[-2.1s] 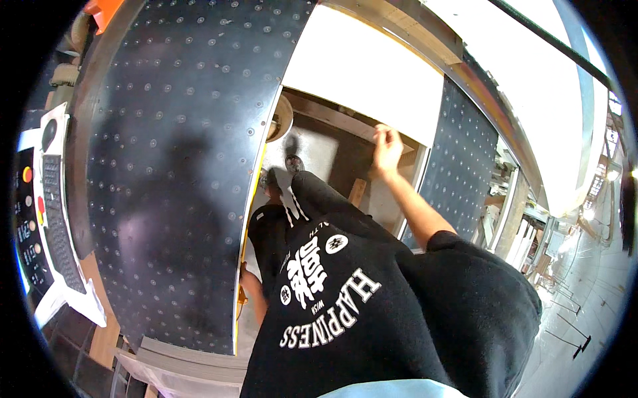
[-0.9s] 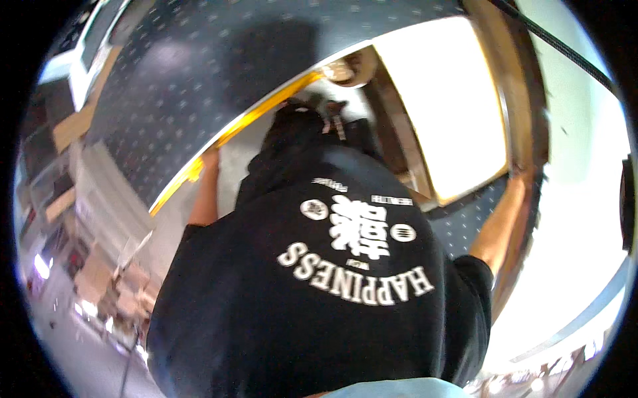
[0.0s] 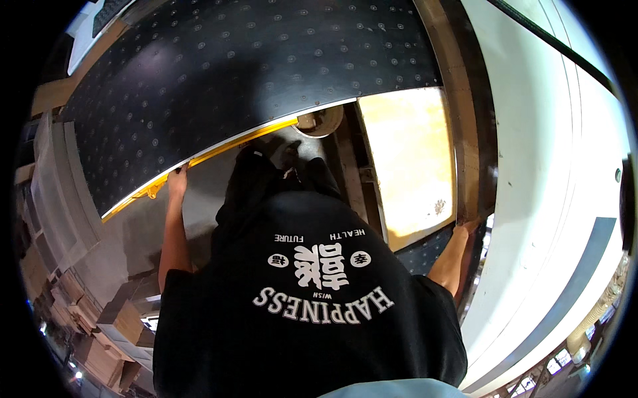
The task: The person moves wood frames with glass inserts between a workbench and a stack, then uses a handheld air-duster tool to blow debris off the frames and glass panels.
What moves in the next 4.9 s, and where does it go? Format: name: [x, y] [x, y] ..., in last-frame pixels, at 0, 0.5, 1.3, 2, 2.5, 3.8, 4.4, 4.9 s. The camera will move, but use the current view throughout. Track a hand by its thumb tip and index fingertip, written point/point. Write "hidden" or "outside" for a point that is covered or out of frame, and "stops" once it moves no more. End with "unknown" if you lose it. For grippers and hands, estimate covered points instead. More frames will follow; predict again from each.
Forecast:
stack of grey wood frames with glass inserts: [66, 189] [66, 189] [66, 189] [66, 189] [66, 189] [66, 189] [67, 206] [72, 190]
left hand: [185, 163]/[178, 162] [183, 167]/[183, 171] [177, 173]/[186, 165] [179, 169]/[189, 167] [154, 239]/[161, 235] [100, 253]/[108, 229] [94, 252]/[111, 234] [94, 256]/[107, 236]
right hand: [482, 217]/[477, 215] [363, 153]/[390, 144] [336, 167]/[349, 157] [267, 145]/[270, 134] [204, 120]/[205, 115] [46, 106]/[57, 91] [44, 145]/[59, 126] [44, 134]/[61, 127]

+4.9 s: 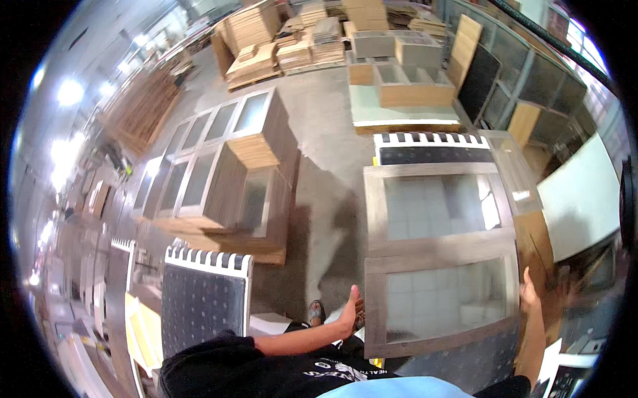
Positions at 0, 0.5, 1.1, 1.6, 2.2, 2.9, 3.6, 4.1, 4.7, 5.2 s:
stack of grey wood frames with glass inserts: [446, 301] [424, 314] [394, 329] [382, 340] [379, 338] [322, 141] [334, 77] [347, 63] [345, 81] [357, 98]
left hand: [361, 286]/[370, 296] [354, 284]/[365, 284] [325, 273]/[343, 284] [313, 275]/[331, 287] [319, 244]/[339, 254] [273, 103]/[289, 110] [294, 62]/[303, 68] [321, 49]/[327, 55] [348, 61]/[349, 69] [358, 80]/[360, 85]
right hand: [526, 269]/[509, 279] [483, 283]/[470, 288] [490, 349]/[476, 347] [471, 376]/[468, 368] unknown

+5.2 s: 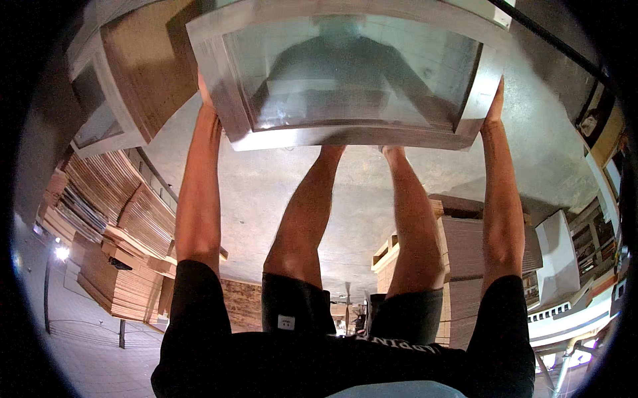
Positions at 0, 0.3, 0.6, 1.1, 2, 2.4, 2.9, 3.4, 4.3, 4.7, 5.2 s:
stack of grey wood frames with glass inserts: [354, 72] [359, 42] [347, 38] [286, 29] [296, 34] [294, 36] [281, 39] [323, 20] [308, 23] [299, 27] [308, 20]
left hand: [198, 62]/[222, 47] [202, 67]/[216, 66] [244, 104]/[281, 84] [208, 102]/[242, 75] [238, 84]/[257, 61] [238, 82]/[255, 62] [209, 95]/[233, 64] [207, 90]/[236, 70] [233, 92]/[265, 73] [233, 83]/[253, 71] [232, 76]/[252, 65]
right hand: [503, 75]/[480, 65] [501, 69]/[475, 69] [497, 64]/[471, 66] [457, 42]/[422, 47] [430, 68]/[414, 70] [434, 53]/[411, 57] [440, 63]/[418, 67] [425, 51]/[416, 55] [418, 98]/[380, 77] [405, 93]/[383, 74] [412, 73]/[390, 75]

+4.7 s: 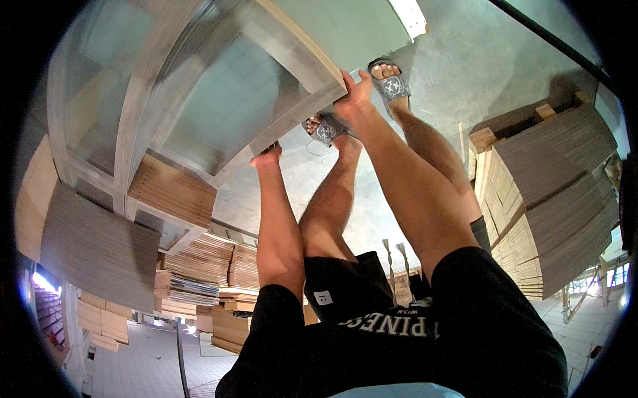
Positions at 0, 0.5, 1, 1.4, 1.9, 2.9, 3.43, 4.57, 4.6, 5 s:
left hand: [246, 149]/[255, 131] [241, 147]/[249, 129] [237, 155]/[247, 134] [238, 149]/[246, 130] [370, 156]/[371, 151] unknown
right hand: [366, 70]/[340, 67] [348, 55]/[344, 65] [342, 50]/[340, 61] [339, 42]/[333, 51] [407, 107]/[400, 100] unknown

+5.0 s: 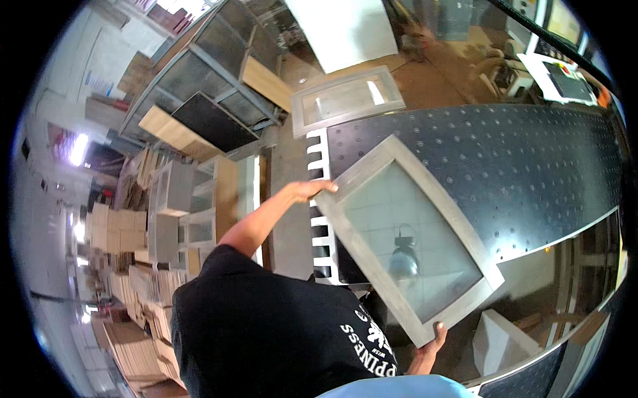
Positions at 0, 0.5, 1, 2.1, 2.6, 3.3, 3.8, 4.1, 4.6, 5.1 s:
stack of grey wood frames with glass inserts: [407, 241] [373, 264] [352, 273] [211, 273] [209, 274] [209, 263] [215, 264] [210, 262] [208, 262] [201, 259]
left hand: [338, 188]/[341, 189] [298, 228]/[307, 222] [285, 236]/[305, 222] [184, 286]/[198, 283] [185, 278]/[195, 279] [196, 262]/[200, 262] [209, 277]/[216, 272] [203, 275]/[208, 269] [203, 276]/[209, 270] [197, 275]/[203, 269]
right hand: [440, 325]/[438, 310] [438, 328]/[436, 316] [422, 313]/[425, 306] [266, 265]/[272, 265] [247, 275]/[251, 275] [239, 274]/[243, 272] [239, 258]/[245, 261] [241, 257]/[247, 261] [240, 257]/[245, 262] [232, 258]/[238, 261]

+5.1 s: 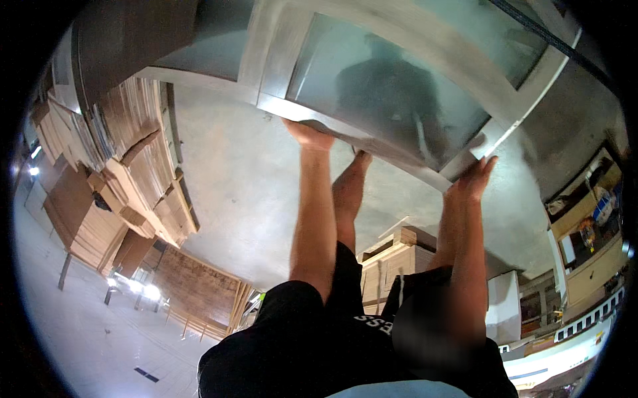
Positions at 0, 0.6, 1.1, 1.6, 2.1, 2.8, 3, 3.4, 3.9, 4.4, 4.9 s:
stack of grey wood frames with glass inserts: [384, 90] [407, 107] [406, 109] [409, 106] [421, 113] [436, 118] [433, 120] [433, 120] [433, 120] hidden hidden
left hand: [283, 111]/[310, 85] [324, 109]/[348, 99] [311, 101]/[328, 94] [322, 108]/[341, 101] [329, 121]/[354, 111] [360, 116]/[363, 118] [364, 129]/[363, 130] [372, 235]/[356, 223] [560, 289]/[560, 274] [571, 345]/[575, 339] [574, 319]/[583, 316]
right hand: [492, 157]/[472, 142] [474, 150]/[448, 137] [453, 153]/[429, 137] [440, 161]/[415, 141] [442, 155]/[419, 136] [428, 179]/[424, 170] [436, 200]/[430, 190] [503, 258]/[496, 247] [511, 319]/[511, 310] [514, 343]/[511, 336] [517, 335]/[515, 330]

